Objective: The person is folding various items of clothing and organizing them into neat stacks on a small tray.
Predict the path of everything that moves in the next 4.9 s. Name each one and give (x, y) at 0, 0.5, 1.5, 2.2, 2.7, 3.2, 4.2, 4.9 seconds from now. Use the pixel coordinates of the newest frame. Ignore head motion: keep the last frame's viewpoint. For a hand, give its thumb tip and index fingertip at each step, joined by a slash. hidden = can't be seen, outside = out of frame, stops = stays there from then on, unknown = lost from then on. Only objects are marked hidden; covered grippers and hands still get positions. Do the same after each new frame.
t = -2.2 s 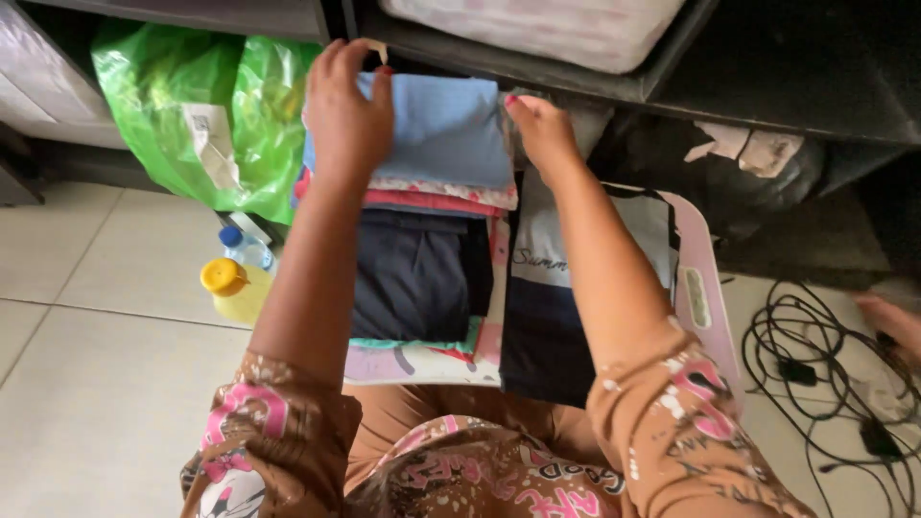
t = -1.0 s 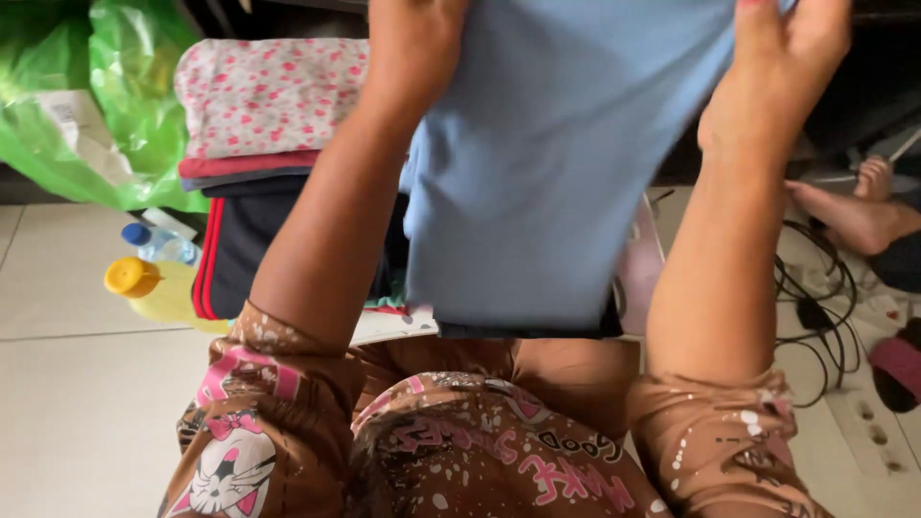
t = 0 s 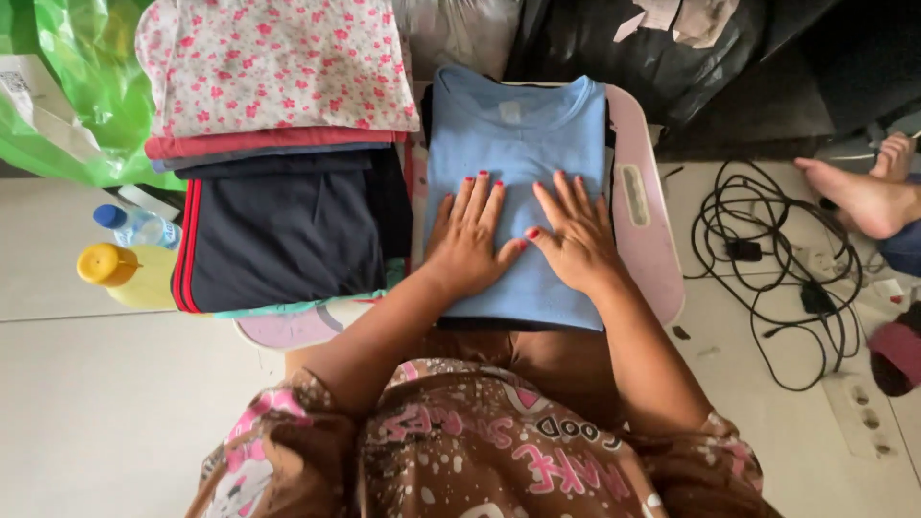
pink floral shirt: (276, 65) (276, 65) (398, 62) (712, 59) (515, 194) (502, 187) (481, 216) (449, 206)
left hand: (521, 244)/(497, 187) (480, 324)/(495, 277) (263, 58)/outside (524, 52)/(528, 11) (465, 272)/(453, 225) (485, 241)/(467, 196) (487, 77)/(498, 71) (477, 137)/(436, 121)
right hand: (528, 230)/(539, 185) (523, 184)/(521, 149) (596, 42)/outside (870, 105)/(920, 64) (552, 218)/(549, 192) (471, 69)/(462, 64) (531, 26)/(541, 7) (493, 13)/outside

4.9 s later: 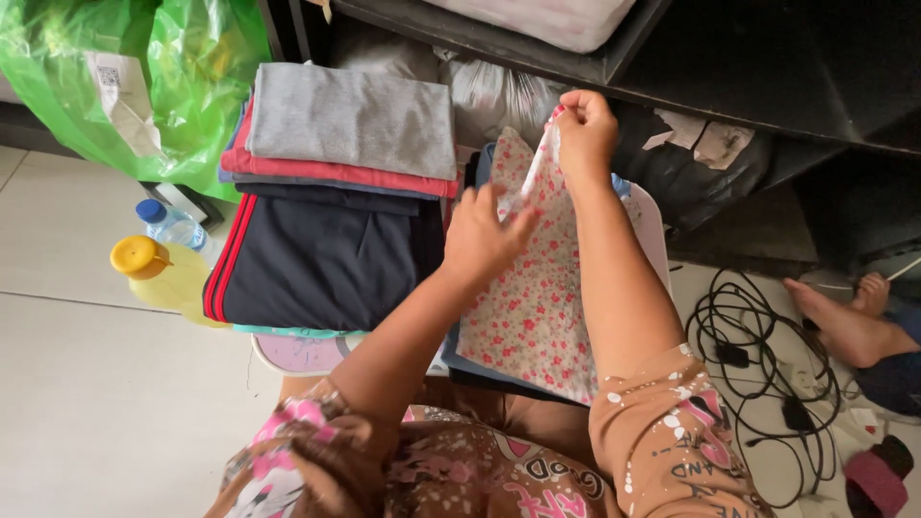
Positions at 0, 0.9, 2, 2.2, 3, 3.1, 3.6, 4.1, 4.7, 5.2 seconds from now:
pink floral shirt: (535, 281) (549, 266) (557, 253) stops
light gray HOPE t-shirt: (353, 119) (353, 119) (353, 119) (353, 119) (353, 119) (369, 119) (419, 175) (636, 215) (580, 280) (580, 280)
left hand: (534, 216)/(498, 193) (487, 273)/(480, 231) (543, 355)/(544, 294) (534, 364)/(531, 296) (462, 301)/(468, 266) (453, 301)/(458, 267) (359, 213)/(356, 176) (594, 132)/(600, 97) (592, 305)/(597, 252) (540, 373)/(552, 306)
right hand: (565, 116)/(562, 102) (653, 179)/(654, 171) (501, 215)/(503, 181) (553, 193)/(547, 166) (421, 107)/(418, 76) (415, 104)/(424, 72) (521, 237)/(522, 217) (748, 187)/(795, 152) (649, 297)/(656, 268) (566, 298)/(572, 258)

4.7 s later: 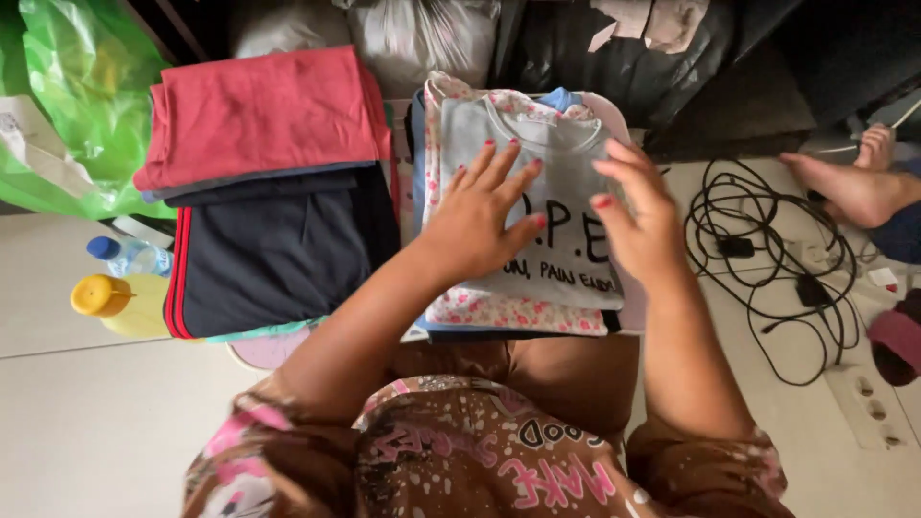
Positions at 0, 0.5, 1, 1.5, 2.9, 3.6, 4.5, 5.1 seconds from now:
light gray HOPE t-shirt: (530, 201) (530, 201) (516, 187) (502, 214) stops
red t-shirt: (262, 118) (262, 118) (262, 118) (262, 118) (364, 84) (595, 72) (467, 185) (467, 185)
dark gray tic-tac-toe t-shirt: (252, 181) (252, 181) (252, 181) (252, 181) (252, 181) (252, 181) (252, 181) (269, 115)
left hand: (539, 221)/(535, 165) (507, 303)/(504, 233) (521, 236)/(516, 222) (521, 285)/(514, 221) (236, 97)/(222, 60) (457, 70)/(470, 35) (478, 299)/(451, 236) (397, 328)/(415, 268)
right hand: (593, 197)/(596, 165) (524, 222)/(523, 179) (548, 160)/(541, 132) (519, 192)/(516, 153) (545, 36)/outside (741, 106)/(779, 75) (515, 233)/(503, 184) (339, 58)/(356, 47)

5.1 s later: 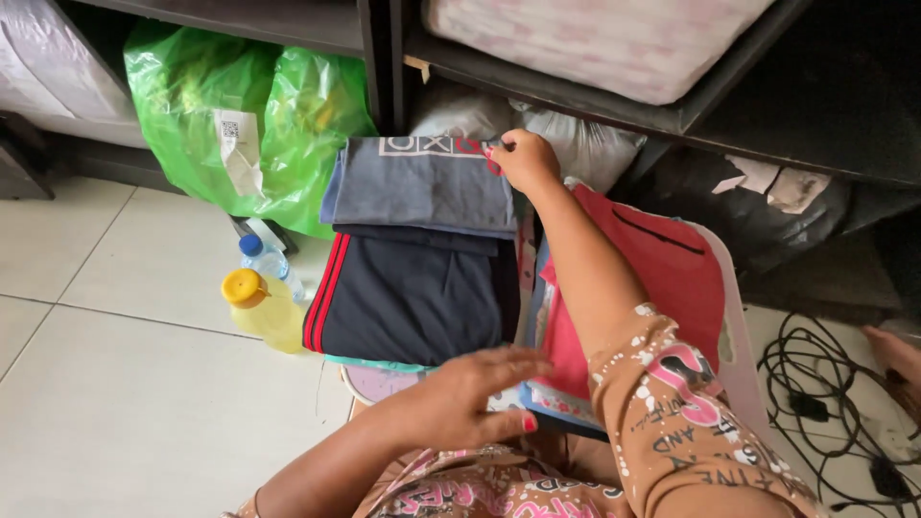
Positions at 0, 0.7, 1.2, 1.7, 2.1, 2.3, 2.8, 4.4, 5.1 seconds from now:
dark gray tic-tac-toe t-shirt: (424, 184) (592, 204) (821, 231) (622, 317) (622, 317) (622, 317) (622, 317) (622, 317) hidden
slate blue t-shirt: (331, 194) (331, 194) (331, 194) (331, 194) (331, 194) (331, 194) (331, 194) (746, 182) (607, 309)
left hand: (520, 423)/(549, 370) (439, 158)/(431, 131) (676, 127)/(665, 112) (633, 333)/(632, 276) (575, 351)/(548, 297) (557, 399)/(529, 329) (555, 423)/(571, 379) (631, 105)/(627, 82) (608, 342)/(590, 283)
right hand: (491, 153)/(505, 147) (760, 164)/(778, 149) outside (687, 345)/(693, 312) (613, 343)/(634, 301) (653, 350)/(678, 320) (615, 300)/(606, 262) outside (615, 355)/(636, 308)

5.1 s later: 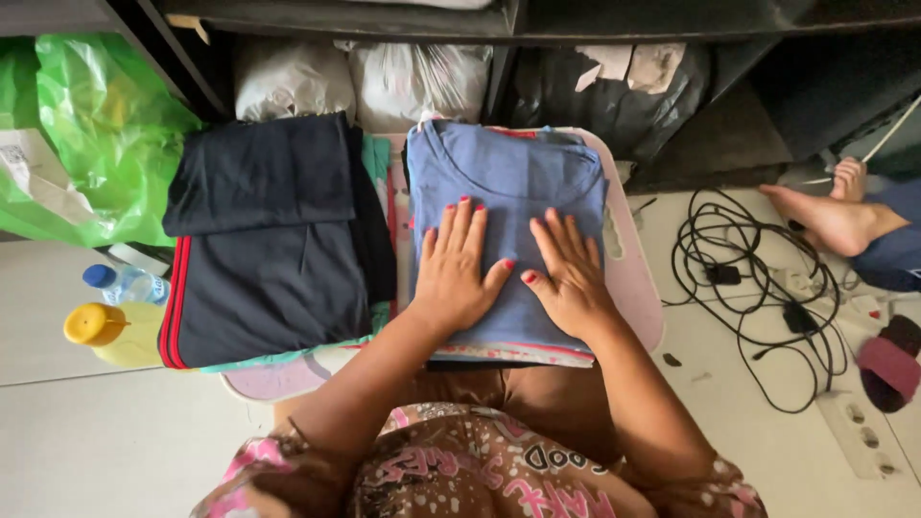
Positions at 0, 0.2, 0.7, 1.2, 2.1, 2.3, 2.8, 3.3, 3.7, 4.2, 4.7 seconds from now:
black t-shirt with white and yellow lettering: (263, 176) (263, 176) (263, 176) (263, 176) (333, 104) (380, 102) (515, 211) (506, 230) stops
left hand: (510, 264)/(480, 211) (476, 293)/(431, 245) (408, 300)/(401, 259) (360, 253)/(337, 212) (197, 129)/(179, 78) (277, 92)/(251, 41) (439, 255)/(456, 217) (510, 226)/(497, 177) (507, 219)/(479, 173) (514, 231)/(488, 186) (510, 230)/(488, 184)
right hand: (523, 275)/(535, 222) (570, 273)/(591, 231) (557, 249)/(568, 210) (373, 133)/(387, 116) (500, 15)/outside outside (699, 245)/(700, 229) (515, 225)/(516, 191) (527, 209)/(542, 180) (537, 220)/(550, 190) (532, 225)/(548, 189)

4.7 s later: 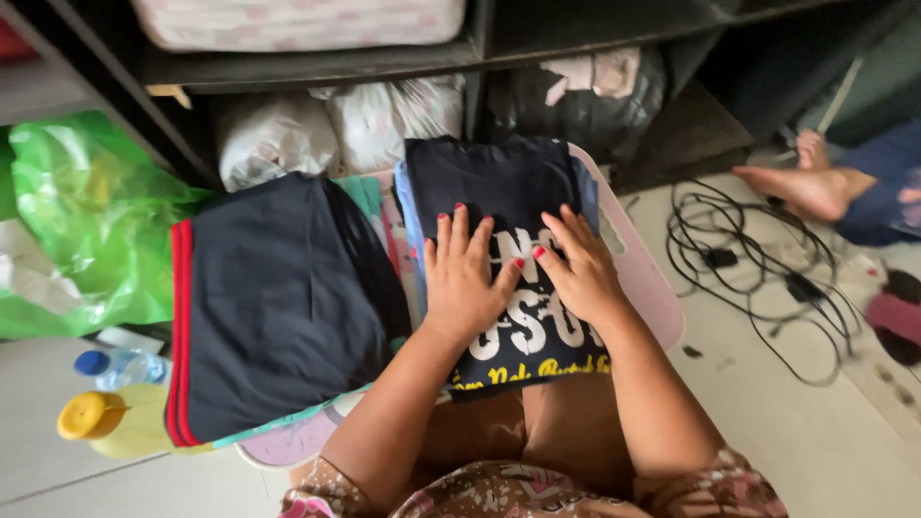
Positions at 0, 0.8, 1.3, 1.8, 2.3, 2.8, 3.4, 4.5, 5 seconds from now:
black t-shirt with white and yellow lettering: (507, 266) (507, 266) (507, 266) (507, 266) (507, 266) (507, 266) (507, 266) (524, 258) (515, 263)
left hand: (519, 262)/(488, 218) (519, 262)/(485, 217) (534, 280)/(529, 236) (536, 283)/(529, 247) (526, 279)/(499, 222) (541, 302)/(519, 249) (494, 380)/(498, 346) (474, 215)/(443, 167) (508, 248)/(493, 211)
right hand: (537, 251)/(546, 214) (497, 220)/(492, 182) (459, 194)/(448, 162) (413, 170)/(415, 146) (481, 220)/(473, 181) (535, 300)/(533, 244) (607, 365)/(603, 328) (582, 199)/(596, 178) (516, 253)/(524, 211)

